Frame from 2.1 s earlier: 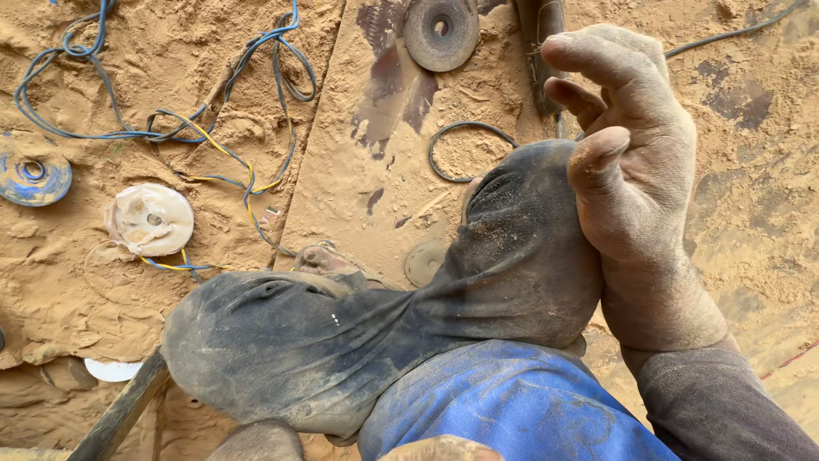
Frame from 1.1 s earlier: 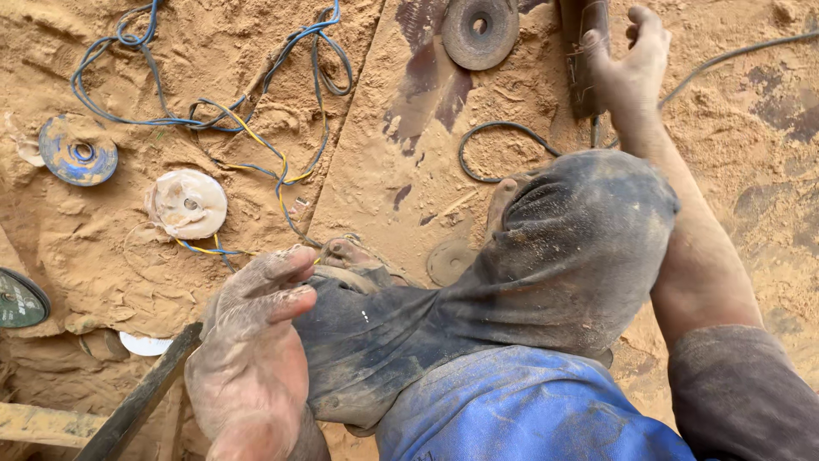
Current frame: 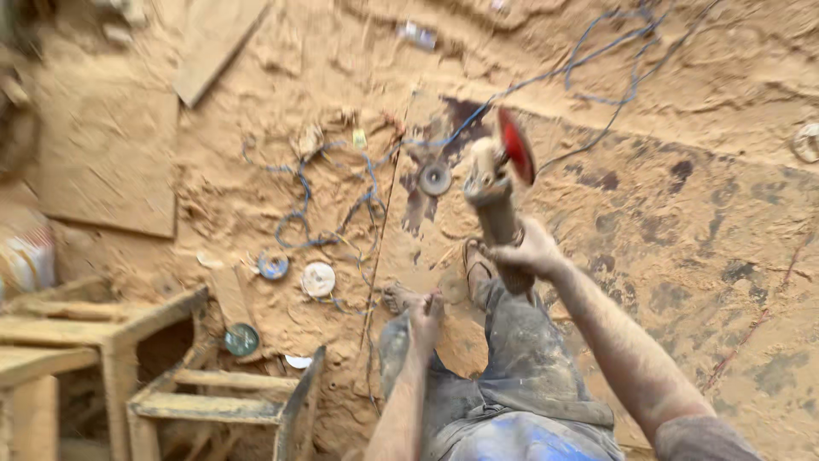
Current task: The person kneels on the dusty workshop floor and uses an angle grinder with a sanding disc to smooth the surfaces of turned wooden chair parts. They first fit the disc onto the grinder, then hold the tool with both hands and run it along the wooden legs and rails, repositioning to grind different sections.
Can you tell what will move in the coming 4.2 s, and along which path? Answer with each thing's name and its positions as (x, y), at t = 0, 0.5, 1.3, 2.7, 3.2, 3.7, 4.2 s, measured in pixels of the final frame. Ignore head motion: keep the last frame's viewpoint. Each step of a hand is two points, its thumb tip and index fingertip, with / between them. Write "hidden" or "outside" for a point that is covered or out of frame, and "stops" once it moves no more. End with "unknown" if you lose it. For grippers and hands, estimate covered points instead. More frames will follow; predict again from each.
angle grinder with red sanding disc: (494, 199) (726, 273) hidden hidden hidden outside hidden
left hand: (449, 278)/(446, 278) (596, 280)/(578, 222) outside unknown
right hand: (485, 253)/(486, 231) (573, 307)/(542, 254) outside outside outside outside outside

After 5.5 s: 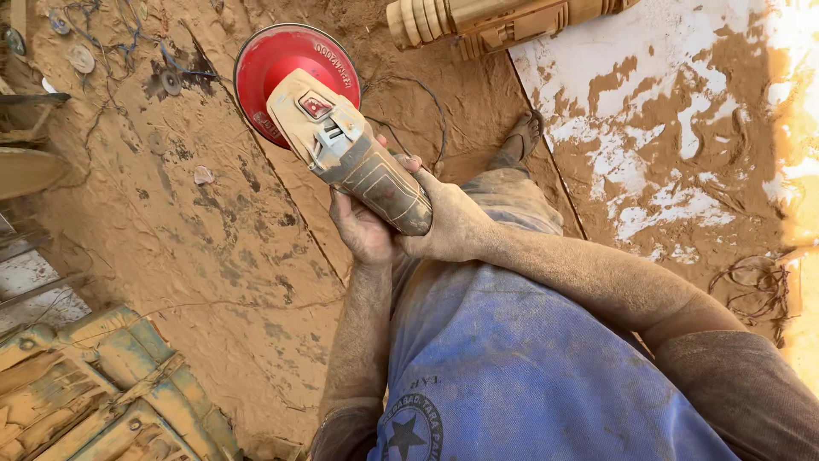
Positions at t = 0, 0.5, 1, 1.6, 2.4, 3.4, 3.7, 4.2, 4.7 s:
angle grinder with red sanding disc: (339, 147) (370, 230) (404, 230) (433, 133) (410, 55) (399, 53) (396, 61) (402, 54) (406, 49)
left hand: (327, 181)/(376, 140) (356, 263)/(388, 222) (386, 258)/(420, 229) (461, 154)/(459, 141) (448, 83)/(422, 63) (437, 72)/(410, 54) (437, 80)/(417, 61) (438, 70)/(416, 53) (444, 72)/(421, 53)
right hand: (403, 244)/(402, 174) (418, 298)/(410, 235) (438, 298)/(434, 235) (453, 182)/(457, 144) (422, 115)/(428, 71) (415, 114)/(417, 71) (418, 114)/(422, 65) stops

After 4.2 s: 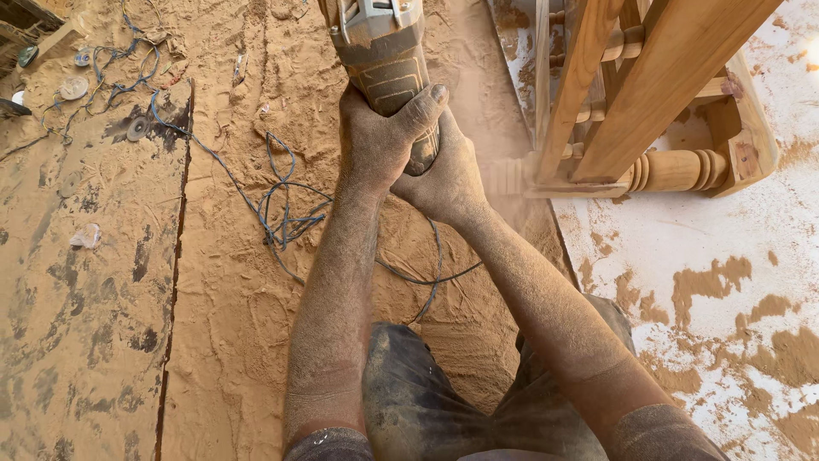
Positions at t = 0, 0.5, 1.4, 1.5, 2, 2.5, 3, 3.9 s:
angle grinder with red sanding disc: (381, 49) (390, 50) (401, 59) (402, 57) (387, 54) (375, 42) (387, 38) (386, 45)
left hand: (434, 94)/(407, 74) (444, 103)/(414, 76) (458, 101)/(416, 66) (460, 99)/(419, 64) (444, 102)/(413, 76) (434, 95)/(407, 75) (444, 90)/(419, 69) (442, 105)/(416, 81)

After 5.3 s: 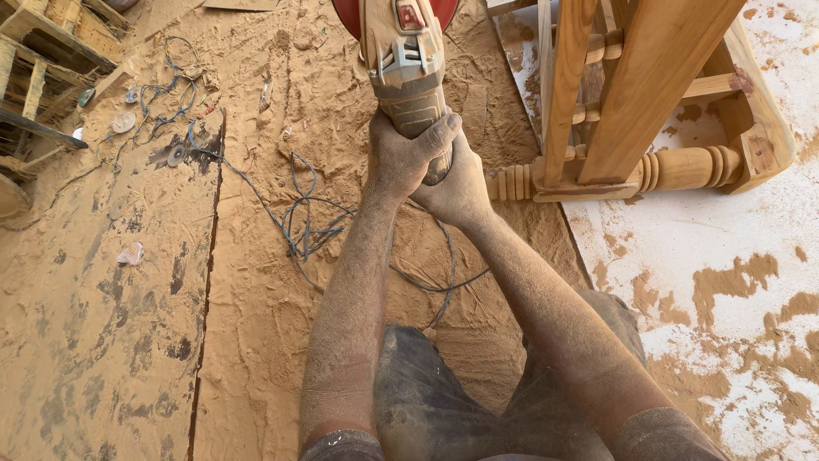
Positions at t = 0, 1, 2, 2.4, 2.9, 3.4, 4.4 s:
angle grinder with red sanding disc: (406, 69) (371, 63) (372, 76) (385, 74) (373, 78) (392, 82) (381, 83)
left hand: (454, 119)/(432, 95) (422, 115)/(403, 94) (422, 125)/(399, 102) (434, 125)/(407, 99) (429, 127)/(395, 98) (441, 126)/(397, 91) (432, 129)/(397, 97)
right hand: (393, 181)/(432, 115) (374, 184)/(411, 125) (370, 187)/(403, 123) (380, 184)/(411, 123) (376, 189)/(403, 127) (372, 185)/(393, 123) (372, 187)/(402, 117)

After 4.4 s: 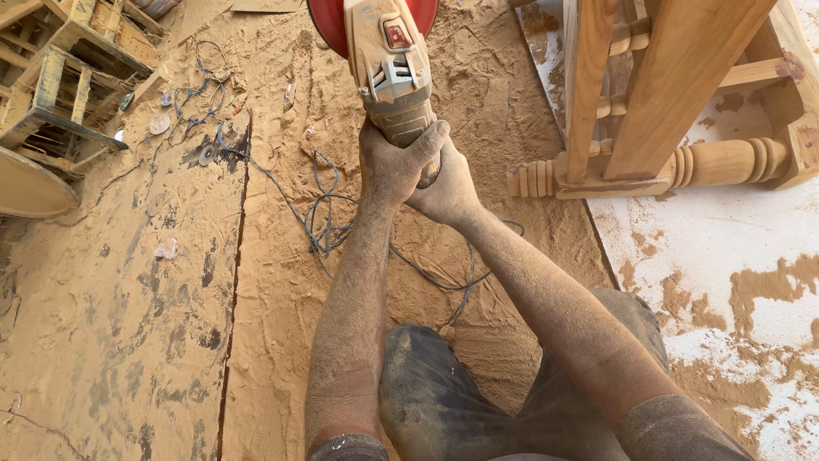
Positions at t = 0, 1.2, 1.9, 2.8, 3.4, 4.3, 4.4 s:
angle grinder with red sanding disc: (392, 79) (420, 58) (445, 49) (448, 49) (465, 65) (447, 61) (452, 68)
left hand: (443, 124)/(409, 93) (468, 116)/(442, 90) (485, 109)/(459, 82) (492, 106)/(449, 69) (506, 127)/(453, 87) (493, 120)/(446, 82) (495, 124)/(448, 84)
right hand: (384, 184)/(413, 113) (402, 176)/(443, 116) (412, 171)/(454, 113) (412, 174)/(444, 110) (419, 196)/(434, 141) (414, 181)/(436, 120) (416, 183)/(436, 125)

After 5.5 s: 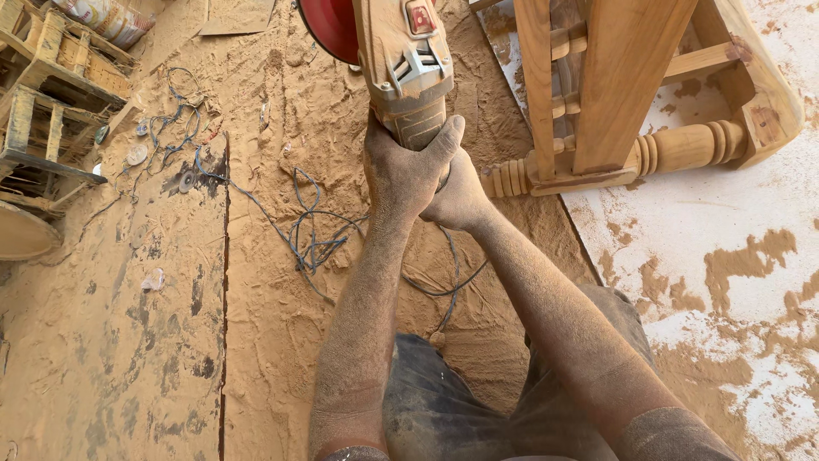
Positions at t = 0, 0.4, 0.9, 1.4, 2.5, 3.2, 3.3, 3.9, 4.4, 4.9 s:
angle grinder with red sanding disc: (407, 74) (435, 90) (363, 87) (345, 98) (355, 68) (394, 83) (396, 85) (361, 63) (373, 79) (386, 89)
left hand: (459, 122)/(404, 89) (479, 137)/(416, 110) (422, 139)/(389, 115) (404, 149)/(390, 126) (412, 121)/(372, 94) (440, 142)/(377, 112) (441, 144)/(378, 115) (418, 115)/(379, 91) (427, 130)/(380, 101) (434, 142)/(376, 113)
right hand: (391, 199)/(396, 140) (394, 209)/(397, 143) (370, 207)/(394, 136) (369, 215)/(399, 154) (354, 213)/(368, 135) (375, 223)/(377, 176) (373, 224)/(376, 171) (362, 210)/(372, 139) (371, 220)/(376, 173) (374, 227)/(374, 178)

